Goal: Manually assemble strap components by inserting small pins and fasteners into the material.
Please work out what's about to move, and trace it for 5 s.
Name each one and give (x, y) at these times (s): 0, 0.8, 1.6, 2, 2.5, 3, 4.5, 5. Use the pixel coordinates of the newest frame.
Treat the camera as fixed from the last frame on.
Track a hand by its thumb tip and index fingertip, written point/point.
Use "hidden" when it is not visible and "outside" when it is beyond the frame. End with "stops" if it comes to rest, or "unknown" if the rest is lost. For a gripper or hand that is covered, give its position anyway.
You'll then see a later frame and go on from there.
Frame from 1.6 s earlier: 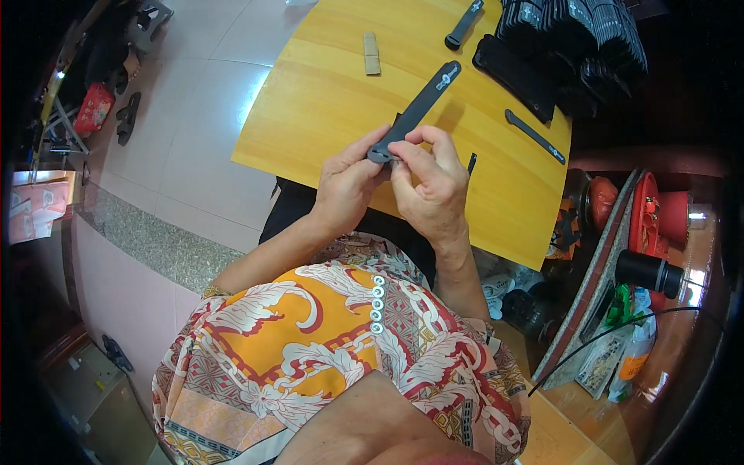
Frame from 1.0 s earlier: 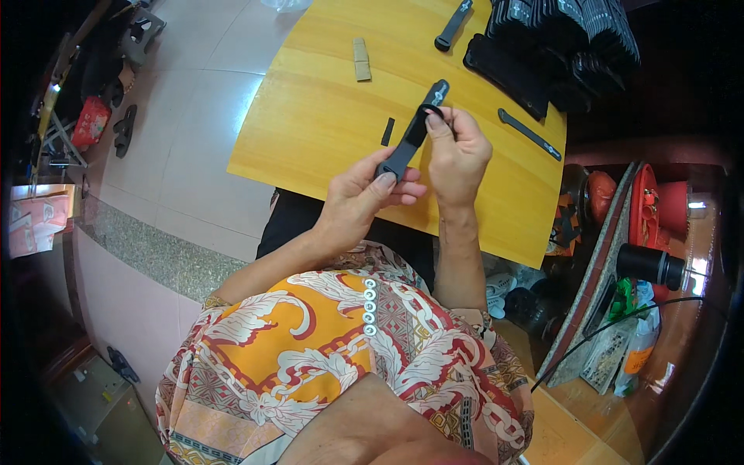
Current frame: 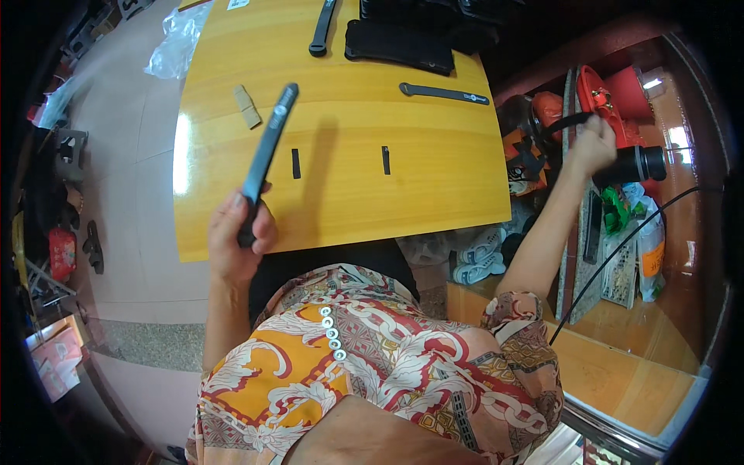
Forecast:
bundle of black straps with white logos: (266, 157) (266, 142) (247, 160) (276, 166) (273, 164) (268, 160) (268, 160) (262, 162)
black strap with white logo: (570, 120) (449, 105) (442, 104) stops
left hand: (246, 197)/(277, 190) (241, 180)/(268, 171) (222, 186)/(258, 175) (255, 181)/(289, 180) (258, 180)/(289, 174) (260, 185)/(289, 179) (266, 188)/(288, 185) (267, 192)/(285, 186)
right hand: (590, 116)/(583, 117) (428, 112)/(432, 99) (392, 136)/(391, 123) (301, 226)/(299, 217) (304, 227)/(301, 220) (306, 228)/(309, 223) (308, 227)/(311, 231) (310, 222)/(314, 224)

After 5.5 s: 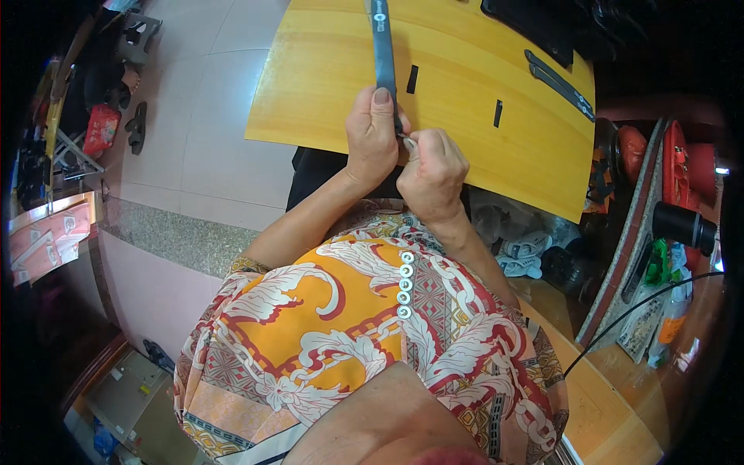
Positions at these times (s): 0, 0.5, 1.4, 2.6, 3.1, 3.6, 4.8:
bundle of black straps with white logos: (385, 60) (386, 62) (403, 66) (387, 62) (382, 65) (410, 86) (446, 89)
left hand: (383, 91)/(399, 97) (386, 91)/(399, 98) (396, 88)/(404, 103) (385, 74)/(407, 87) (381, 74)/(401, 87) (392, 89)/(418, 99) (396, 133)/(386, 84)
right hand: (412, 141)/(415, 145) (411, 136)/(417, 140) (422, 134)/(417, 128) (400, 153)/(406, 153) (395, 160)/(400, 158) (412, 145)/(399, 115) (423, 100)/(415, 82)

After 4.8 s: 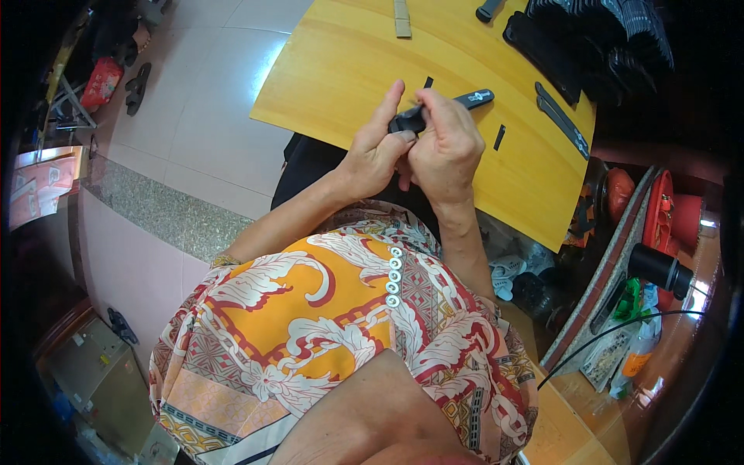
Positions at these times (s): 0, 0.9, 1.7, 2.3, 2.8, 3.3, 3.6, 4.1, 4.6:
bundle of black straps with white logos: (456, 106) (450, 134) (415, 73) (414, 70) (417, 72) (422, 72) (425, 73) (430, 80) (440, 88)
black strap with white logo: (416, 117) (468, 109) (567, 153) (559, 143) (553, 137) stops
left hand: (401, 140)/(398, 90) (419, 136)/(433, 133) (386, 102)/(404, 88) (385, 74)/(401, 88) (392, 81)/(410, 87) (400, 88)/(417, 87) (402, 89)/(418, 89) (411, 96)/(421, 98) (420, 102)/(427, 103)
right hand: (433, 112)/(429, 94) (461, 119)/(463, 114) (543, 143)/(545, 135) (536, 133)/(543, 125) (413, 139)/(414, 124) (417, 141)/(419, 129) (418, 141)/(418, 132) (417, 143)/(417, 134) (428, 146)/(422, 140)

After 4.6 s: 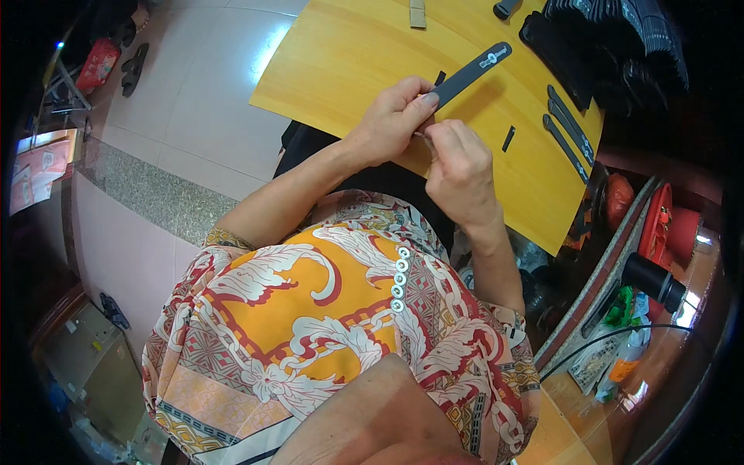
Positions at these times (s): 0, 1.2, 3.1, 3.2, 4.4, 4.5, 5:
bundle of black straps with white logos: (456, 85) (448, 83) (433, 65) (429, 65) (445, 95) (449, 104) (448, 102)
small metal pick tool: (422, 136) (418, 133) (417, 143) (417, 142) (418, 171) (424, 176) hidden
left hand: (435, 98)/(441, 99) (416, 87)/(429, 101) (434, 80)/(447, 100) (433, 79)/(447, 99) (449, 107)/(454, 116) (453, 111)/(458, 122) (419, 107)/(430, 106)
right hand: (439, 145)/(434, 139) (428, 139)/(428, 130) (421, 153)/(422, 151) (420, 152)/(422, 151) (423, 181)/(428, 172) (440, 176)/(448, 155) (437, 164)/(435, 139)

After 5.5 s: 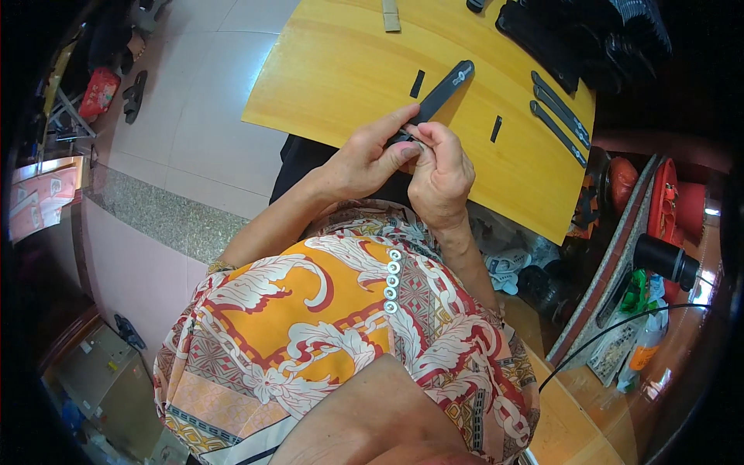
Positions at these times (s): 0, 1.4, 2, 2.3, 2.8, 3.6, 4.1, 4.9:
bundle of black straps with white logos: (435, 101) (426, 79) (470, 127) (414, 110) (415, 50) (417, 73) stops
black strap with white logo: hidden hidden (510, 77) (651, 206) (570, 160) (552, 144) stops
small metal pick tool: hidden hidden hidden hidden hidden (447, 125) (404, 124) (406, 125)
left hand: (412, 151)/(415, 112) (398, 106)/(407, 84) (435, 152)/(445, 113) (347, 135)/(373, 108) (366, 95)/(386, 80) (383, 93)/(402, 88) (391, 97)/(407, 84) (392, 100)/(406, 83)
right hand: (418, 142)/(423, 128) (425, 115)/(437, 94) (522, 78)/(518, 85) (668, 210)/(664, 209) (531, 138)/(534, 137) (459, 127)/(458, 120) (412, 132)/(416, 124) (415, 133)/(417, 125)

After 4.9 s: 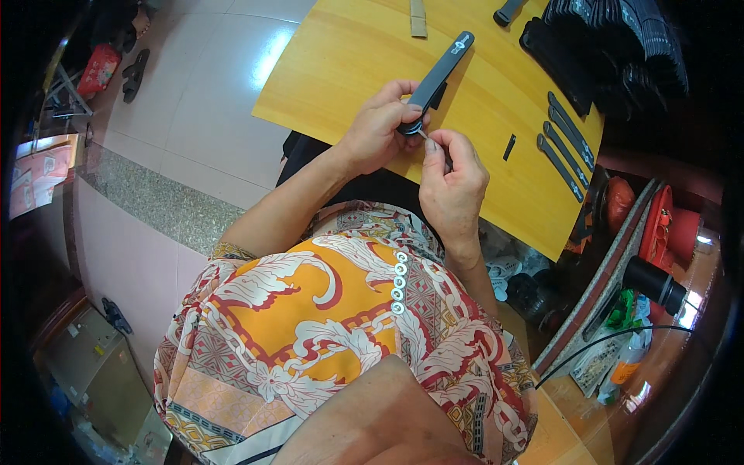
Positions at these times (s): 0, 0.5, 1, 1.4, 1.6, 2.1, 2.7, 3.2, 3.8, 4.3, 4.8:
bundle of black straps with white logos: (435, 81) (436, 80) (438, 78) (439, 83) (443, 85) (454, 89) (434, 75) (416, 74) (432, 74) (424, 72) (430, 77)
small metal pick tool: (424, 136) (424, 134) (429, 138) (427, 141) (427, 145) (419, 145) (411, 146) hidden hidden hidden hidden
left hand: (412, 108)/(425, 91) (415, 111)/(424, 92) (425, 118)/(427, 94) (427, 118)/(429, 98) (427, 125)/(430, 99) (434, 133)/(436, 100) (428, 100)/(435, 117) (418, 99)/(426, 117) (431, 100)/(429, 123) (425, 92)/(426, 113) (432, 96)/(433, 118)
right hand: (432, 145)/(435, 138) (432, 146)/(434, 133) (441, 150)/(439, 138) (429, 148)/(429, 151) (428, 152)/(428, 159) (429, 152)/(427, 161) (418, 153)/(419, 151) (406, 165)/(414, 167) (421, 176)/(423, 174) (407, 165)/(416, 169) (399, 169)/(405, 169)

